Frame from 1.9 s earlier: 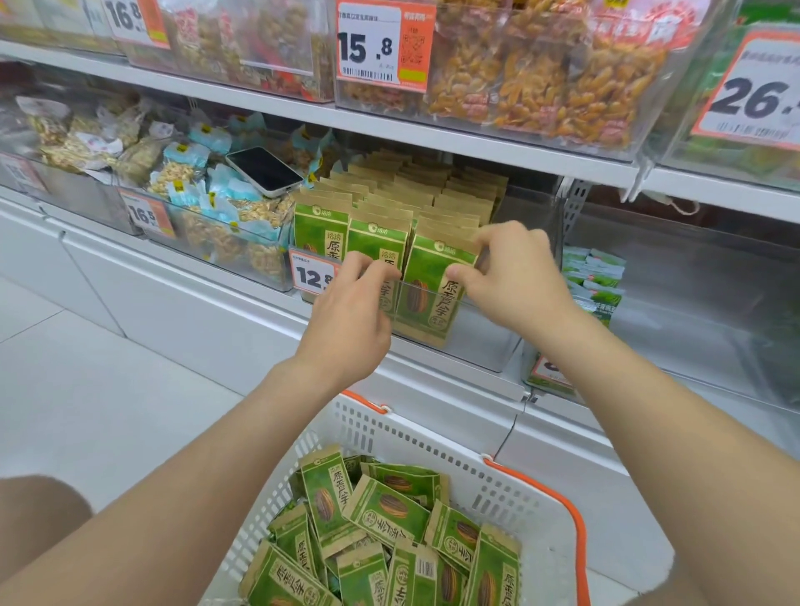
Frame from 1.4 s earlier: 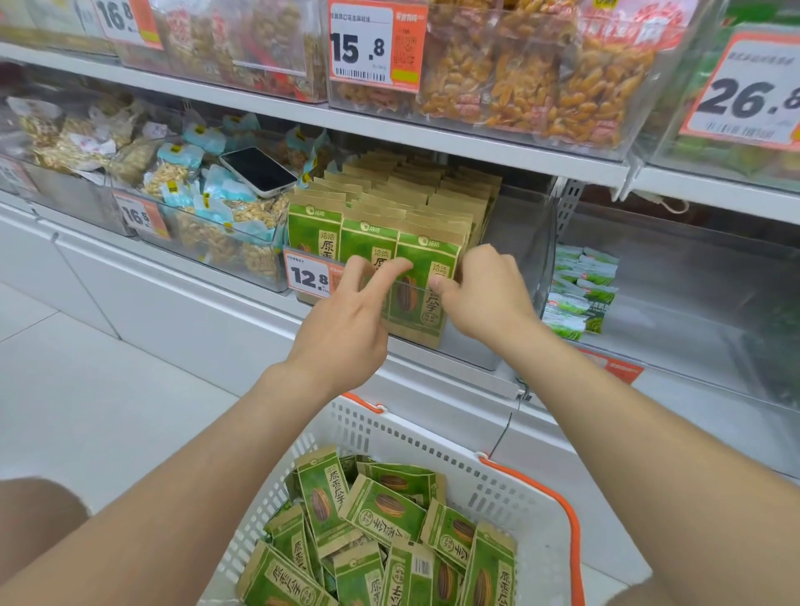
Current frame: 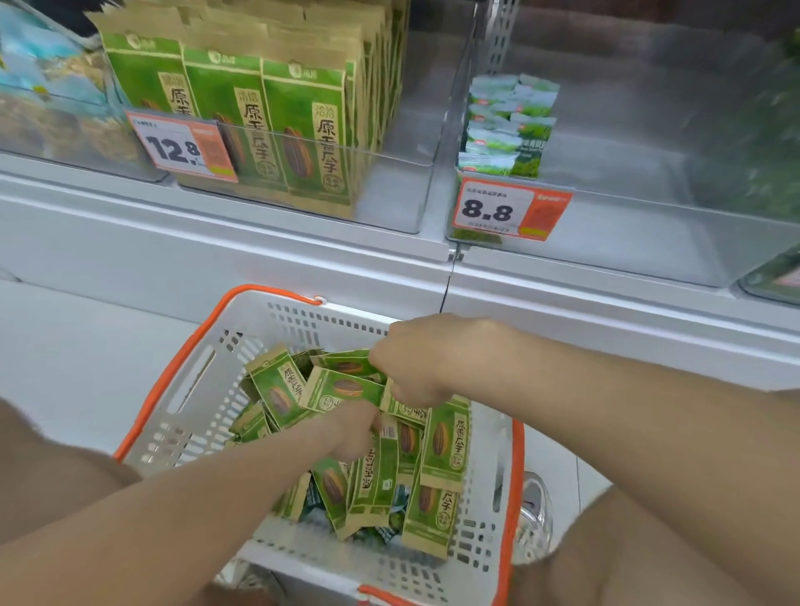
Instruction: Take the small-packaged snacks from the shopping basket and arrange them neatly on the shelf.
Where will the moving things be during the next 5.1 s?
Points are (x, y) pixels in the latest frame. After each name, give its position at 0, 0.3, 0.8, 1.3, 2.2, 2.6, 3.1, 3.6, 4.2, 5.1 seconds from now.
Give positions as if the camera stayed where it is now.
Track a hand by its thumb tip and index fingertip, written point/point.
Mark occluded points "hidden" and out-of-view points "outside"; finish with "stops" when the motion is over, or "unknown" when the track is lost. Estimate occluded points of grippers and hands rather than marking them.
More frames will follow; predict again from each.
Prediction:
green sunflower seed packet: (374, 475) (383, 463) (387, 290) (386, 138) (378, 12) outside (375, 86) (373, 55) (401, 71) (401, 42)
clear plastic bin of seed packets: (306, 119) (306, 119) (306, 119) (306, 119) (306, 119) (299, 106) (270, 141) (276, 136) stops
left hand: (361, 440)/(374, 424) (370, 409)/(389, 408) (337, 281)/(366, 267) (340, 122)/(381, 145) (346, 146)/(362, 139) (341, 117)/(354, 122) (319, 180)/(330, 169) (352, 97)/(312, 36) (350, 120)/(319, 22) (346, 129)/(323, 16)
right hand: (402, 372)/(405, 374) (421, 347)/(421, 360) (414, 338)/(393, 262) (409, 123)/(429, 91) (413, 37)/outside (414, 22)/outside (400, 60)/(409, 42) (420, 50)/(419, 5) outside (422, 123)/(413, 45)

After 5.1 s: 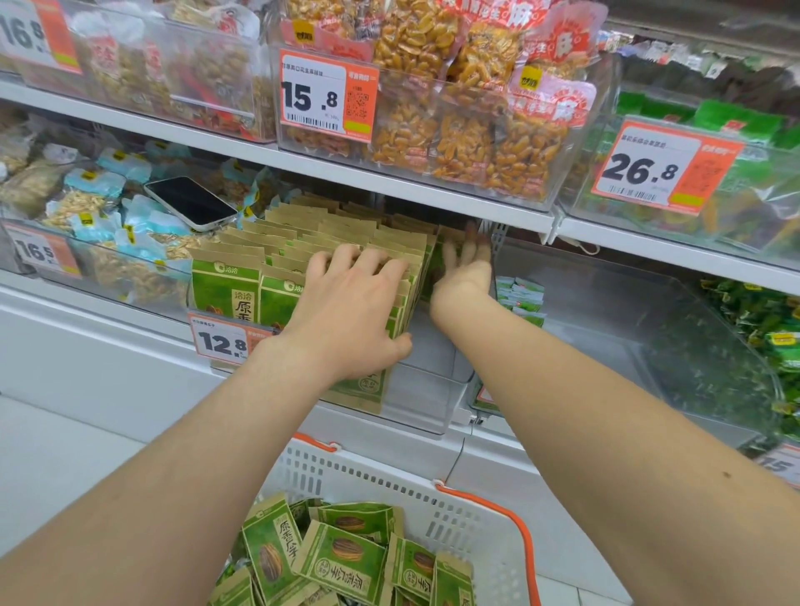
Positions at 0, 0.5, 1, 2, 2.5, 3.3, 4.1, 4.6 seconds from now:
green sunflower seed packet: (440, 260) (449, 258) (454, 247) stops
green sunflower seed packet: (452, 584) (452, 584) (452, 584) outside (405, 562) (437, 325) (443, 340) (459, 281)
left hand: (415, 331)/(404, 257) (422, 341)/(412, 259) (404, 374)/(405, 364) (409, 575)/(409, 568) (352, 571)/(349, 494) (439, 431)/(430, 397) (477, 337)/(476, 332) (431, 332)/(413, 287)
right hand: (448, 309)/(443, 256) (449, 307)/(443, 266) (435, 409)/(443, 408) outside (374, 509)/(381, 490) (493, 303)/(473, 324) (473, 296)/(470, 295) (484, 273)/(498, 234)

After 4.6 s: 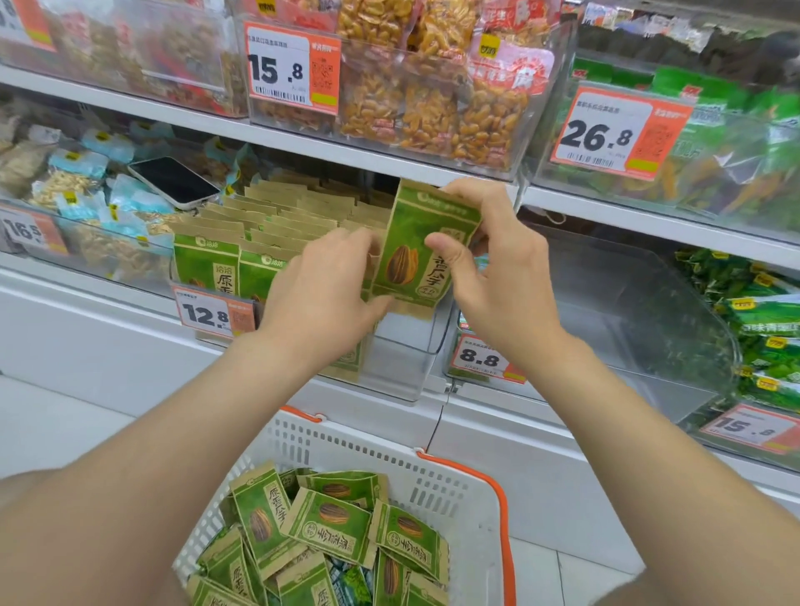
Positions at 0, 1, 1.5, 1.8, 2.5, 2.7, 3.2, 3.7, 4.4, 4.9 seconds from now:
green sunflower seed packet: (421, 247) (413, 262) (416, 253) (423, 250) (420, 285) stops
green sunflower seed packet: (408, 537) (408, 537) (408, 537) (408, 537) (408, 537) (408, 537) (375, 531) (365, 492) (362, 383) (374, 356)
left hand: (397, 298)/(380, 255) (386, 302)/(370, 242) (386, 301)/(369, 245) (388, 316)/(371, 244) (357, 493)/(361, 479) (345, 564)/(353, 545) (341, 511)/(346, 513) (334, 480)/(330, 483) (349, 413)/(349, 398) (396, 300)/(382, 287)
right hand: (442, 237)/(454, 199) (448, 244)/(437, 226) (429, 266)/(425, 242) (425, 299)/(422, 263) (407, 469)/(421, 472) (424, 544)/(424, 548) (385, 563)/(363, 545) (398, 520)/(393, 523) (396, 335)/(372, 331) (378, 327)/(390, 309)

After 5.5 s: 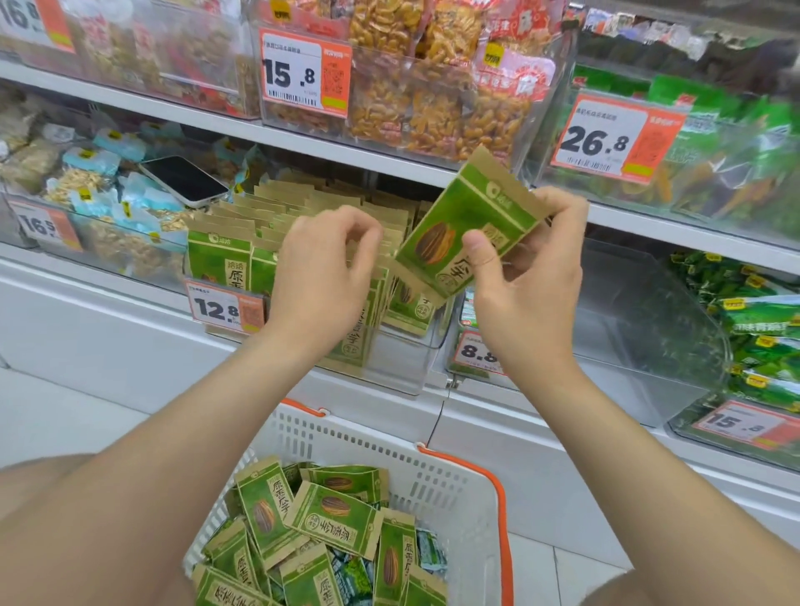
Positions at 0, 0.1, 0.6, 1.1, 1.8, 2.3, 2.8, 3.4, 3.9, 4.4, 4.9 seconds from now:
green sunflower seed packet: (468, 227) (457, 241) (412, 297) (420, 294) (420, 311) (419, 320) (418, 329) (424, 265) (425, 270) (421, 282) (410, 319)
left hand: (375, 231)/(380, 235) (373, 254)/(379, 238) (373, 248)/(375, 250) stops
right hand: (472, 241)/(515, 214) (465, 247)/(502, 210) (418, 293)/(426, 266) (423, 286)/(432, 248) (403, 310)/(419, 265) unknown

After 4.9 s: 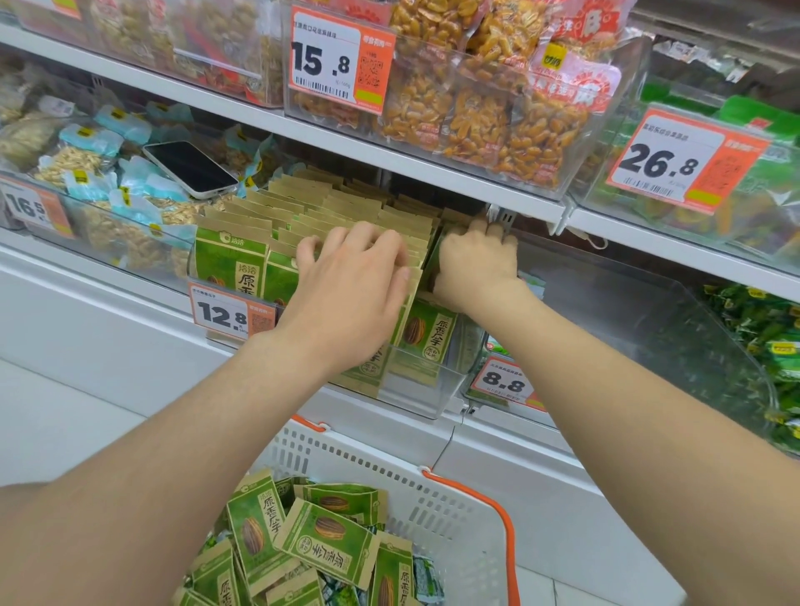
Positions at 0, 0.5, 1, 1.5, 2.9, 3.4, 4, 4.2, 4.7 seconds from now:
green sunflower seed packet: hidden outside outside outside (537, 266) (443, 334) (423, 355) (421, 354) (445, 284)
left hand: (404, 262)/(405, 260) (402, 418)/(408, 412) (360, 579)/(359, 592) (374, 556)/(373, 573) (386, 301)/(402, 264) (400, 307)/(412, 288) (398, 304)/(412, 284) (397, 304)/(412, 282) (396, 305)/(414, 290)
right hand: (446, 284)/(464, 248) (429, 466)/(449, 468) outside outside (530, 257)/(580, 219) (435, 324)/(467, 291) (424, 352)/(432, 336) (418, 357)/(436, 324) (460, 276)/(462, 230)

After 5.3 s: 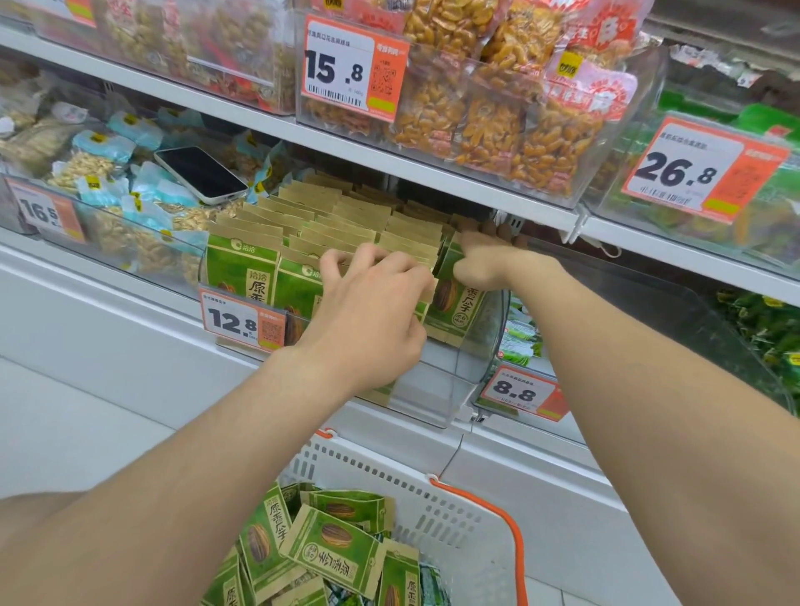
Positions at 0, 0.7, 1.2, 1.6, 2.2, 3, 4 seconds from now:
green sunflower seed packet: (455, 297) (448, 307) (448, 293) (448, 286) (470, 318) stops
green sunflower seed packet: (399, 577) (399, 577) (399, 577) (399, 577) (399, 577) (384, 572) (434, 302)
left hand: (412, 315)/(431, 298) (411, 315)/(432, 298) (407, 313)/(431, 293) (405, 324)/(428, 277) (357, 571)/(349, 550) (331, 567)/(342, 572) (429, 394)/(426, 370)
right hand: (462, 268)/(463, 231) (470, 303)/(469, 241) (466, 296)/(477, 241) (475, 288)/(502, 245) (430, 522)/(434, 519) outside/(386, 605) (520, 296)/(534, 277)

